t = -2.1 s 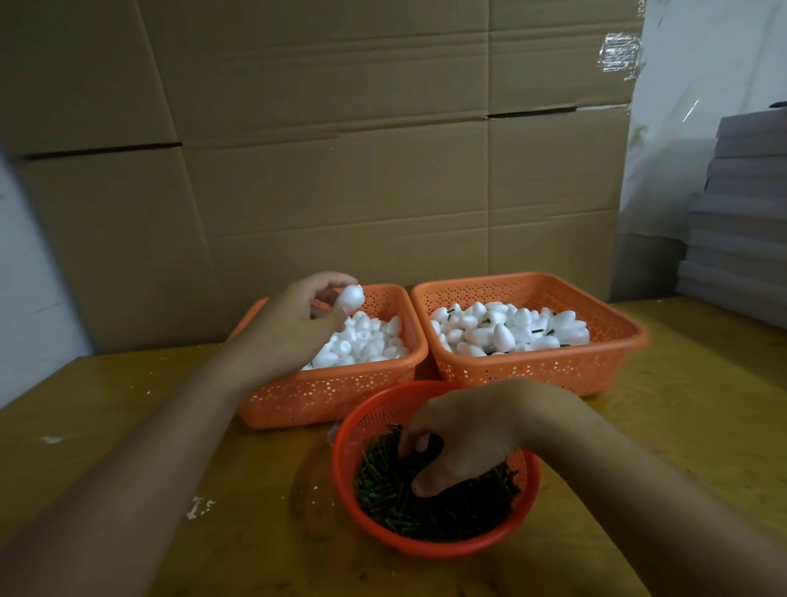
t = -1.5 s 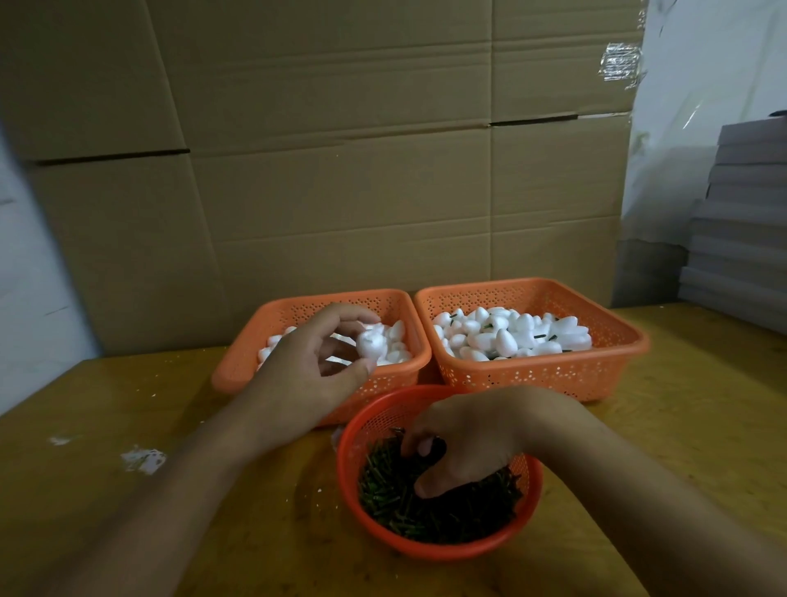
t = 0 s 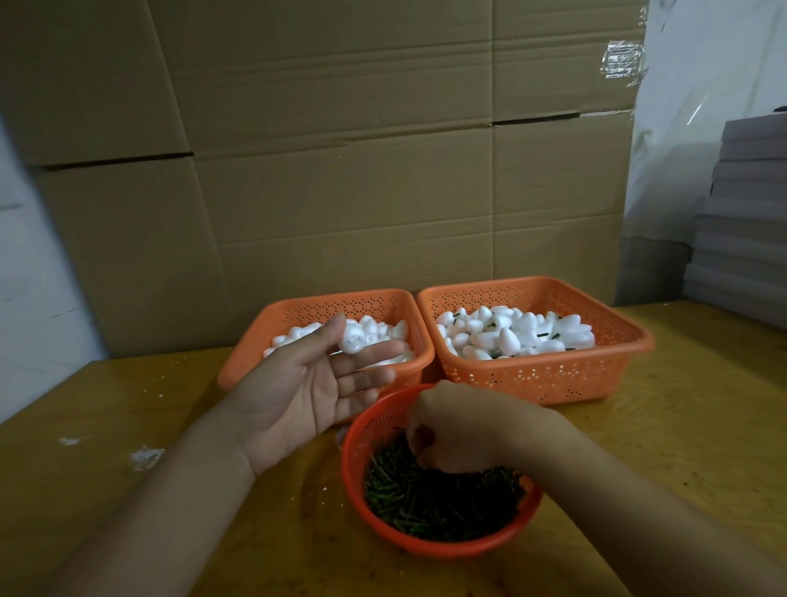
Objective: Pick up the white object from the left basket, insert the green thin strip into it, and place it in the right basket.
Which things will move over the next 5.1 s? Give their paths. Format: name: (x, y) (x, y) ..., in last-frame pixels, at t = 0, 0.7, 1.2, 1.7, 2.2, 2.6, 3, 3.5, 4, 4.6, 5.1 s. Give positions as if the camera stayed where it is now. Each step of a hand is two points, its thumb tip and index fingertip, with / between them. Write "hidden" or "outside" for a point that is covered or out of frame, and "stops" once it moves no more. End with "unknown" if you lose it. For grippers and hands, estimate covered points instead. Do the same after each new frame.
white foam bud: (353, 341) (354, 335) (354, 334) (352, 333) (361, 335) (365, 337) (372, 339) (366, 328) (375, 321) (366, 327) (368, 321)
thin green stem: hidden hidden (396, 374) (392, 339) (393, 329) (391, 333) (392, 336) (383, 347) hidden hidden hidden
left hand: (346, 312)/(390, 333) (348, 330)/(368, 324) (346, 330)/(365, 320) (348, 342)/(351, 318) (359, 354)/(360, 322) (367, 354)/(367, 325) (374, 357)/(374, 326) (365, 335)/(361, 302) (365, 327)/(370, 301) (373, 338)/(371, 309) (371, 328)/(373, 298)
right hand: (420, 452)/(410, 454) (414, 415)/(398, 415) (395, 388)/(385, 385) (407, 344)/(387, 338) (408, 328)/(404, 331) (402, 321)/(405, 336) (395, 327)/(399, 342) (386, 352)/(383, 360) (374, 354)/(373, 363) (364, 354)/(365, 377) (365, 349)/(368, 367)

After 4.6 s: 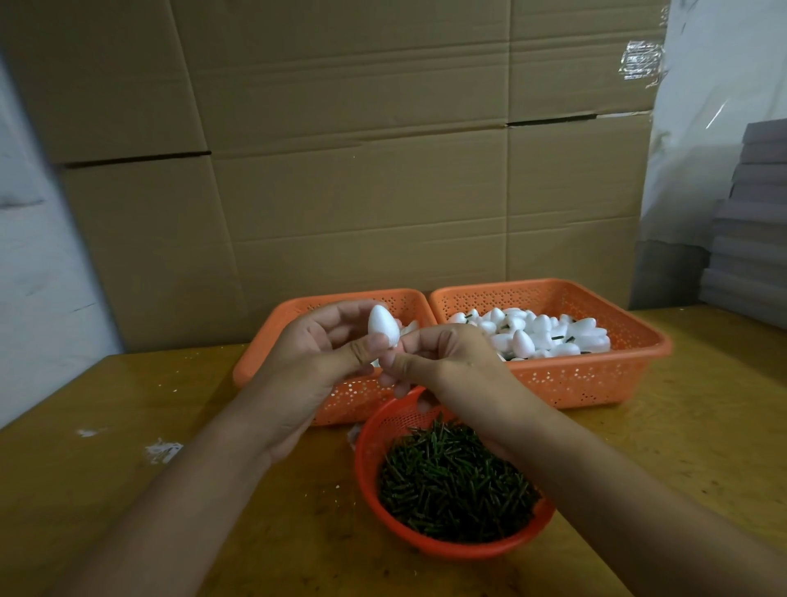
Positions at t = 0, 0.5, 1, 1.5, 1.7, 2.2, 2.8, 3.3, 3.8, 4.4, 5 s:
white foam bud: (384, 326) (386, 320) (386, 322) (389, 317) (388, 320) (382, 315) (497, 315) hidden hidden hidden hidden
left hand: (392, 337)/(389, 308) (390, 327)/(391, 297) (386, 335)/(390, 302) (397, 329)/(390, 298) (394, 335)/(394, 301) (390, 327)/(385, 298) (335, 331)/(346, 311) (307, 337)/(321, 328) (337, 376)/(339, 372) (326, 385)/(339, 384) (329, 319)/(340, 321)
right hand: (381, 353)/(382, 376) (382, 348)/(385, 366) (383, 352)/(385, 369) (387, 344)/(388, 361) (386, 345)/(390, 367) (389, 344)/(386, 355) (512, 328)/(533, 357) (417, 381)/(416, 384) (436, 497)/(410, 462) (428, 486)/(405, 445) (423, 447)/(412, 428)

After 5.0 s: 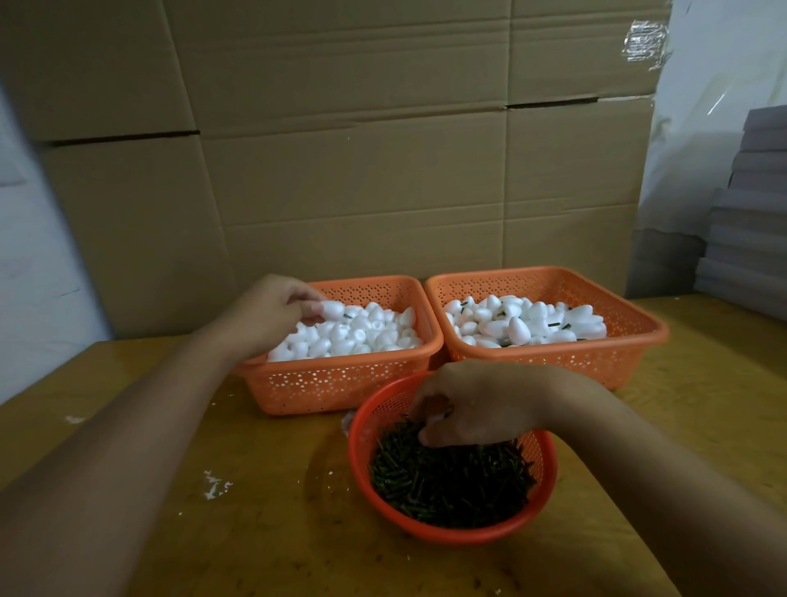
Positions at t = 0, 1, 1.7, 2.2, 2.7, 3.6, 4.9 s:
white foam bud: (331, 310) (386, 332) hidden hidden hidden hidden hidden
left hand: (322, 305)/(334, 307) (406, 347)/(411, 318) (368, 330)/(362, 340) (371, 335)/(366, 325) (362, 344)/(337, 369) (368, 305)/(374, 294) (363, 291)/(395, 322)
right hand: (417, 433)/(406, 415) (408, 337)/(407, 346) (423, 337)/(414, 346) (421, 340)/(414, 351) (423, 340)/(416, 349) (431, 432)/(408, 405) (426, 431)/(405, 416)

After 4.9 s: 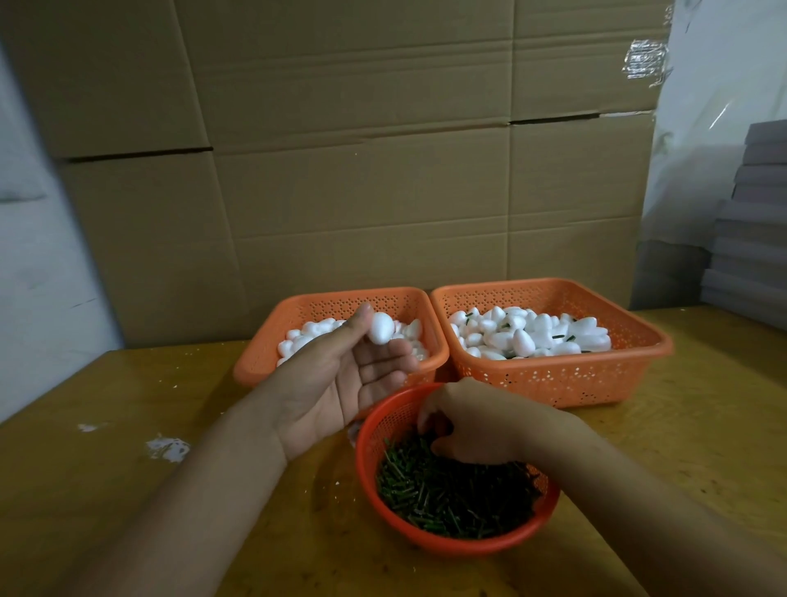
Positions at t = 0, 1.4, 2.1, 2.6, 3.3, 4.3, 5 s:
white foam bud: (380, 327) (408, 352) (403, 349) (395, 349) (396, 350) (391, 358) (395, 345)
left hand: (370, 304)/(401, 334) (419, 360)/(427, 334) (411, 350)/(426, 333) (399, 335)/(426, 331) (405, 355)/(421, 340) (409, 380)/(418, 334) (400, 355)/(396, 332)
right hand: (432, 442)/(410, 426) (433, 415)/(410, 413) (441, 429)/(413, 427) (432, 410)/(421, 405) (426, 397)/(432, 420) (433, 400)/(415, 418) (445, 313)/(432, 313)

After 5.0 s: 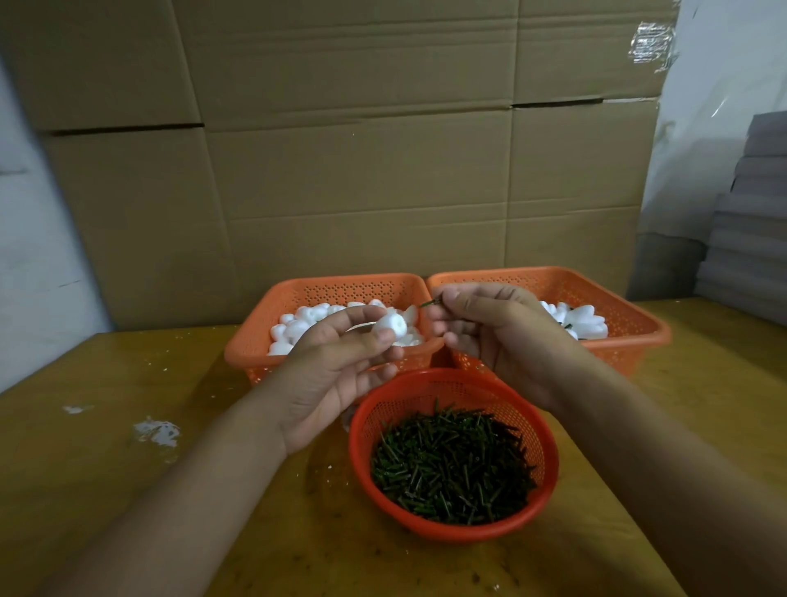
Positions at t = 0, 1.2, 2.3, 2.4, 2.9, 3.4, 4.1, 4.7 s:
white foam bud: (391, 327) (390, 336) (388, 335) (390, 322) (392, 322) (391, 325) (390, 322) (418, 305)
thin green stem: (432, 302) (412, 332) (410, 338) (406, 340) (401, 343) hidden hidden (429, 323)
left hand: (397, 337)/(392, 314) (402, 351)/(395, 323) (399, 352)/(393, 320) (396, 343)/(385, 302) (393, 326)/(388, 302) (385, 329)/(392, 308) (389, 328)/(388, 305) (383, 316)/(376, 298)
right hand: (443, 296)/(429, 296) (420, 325)/(417, 341) (411, 335)/(411, 352) (406, 342)/(405, 354) (393, 353)/(398, 359) (393, 351)/(395, 364) (394, 347)/(397, 359) (427, 321)/(431, 345)

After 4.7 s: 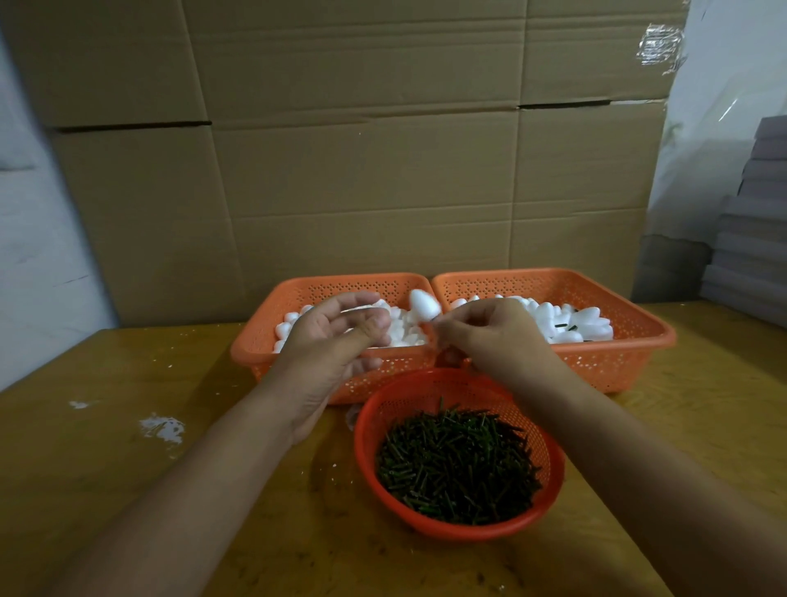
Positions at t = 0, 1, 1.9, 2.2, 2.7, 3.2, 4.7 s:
left hand: (390, 315)/(382, 297) (366, 359)/(355, 363) (433, 310)/(422, 328) (418, 328)/(419, 348) (387, 310)/(406, 304) (387, 304)/(400, 305) (384, 274)/(393, 332)
right hand: (434, 321)/(437, 345) (465, 307)/(471, 338) (424, 456)/(403, 416) stops

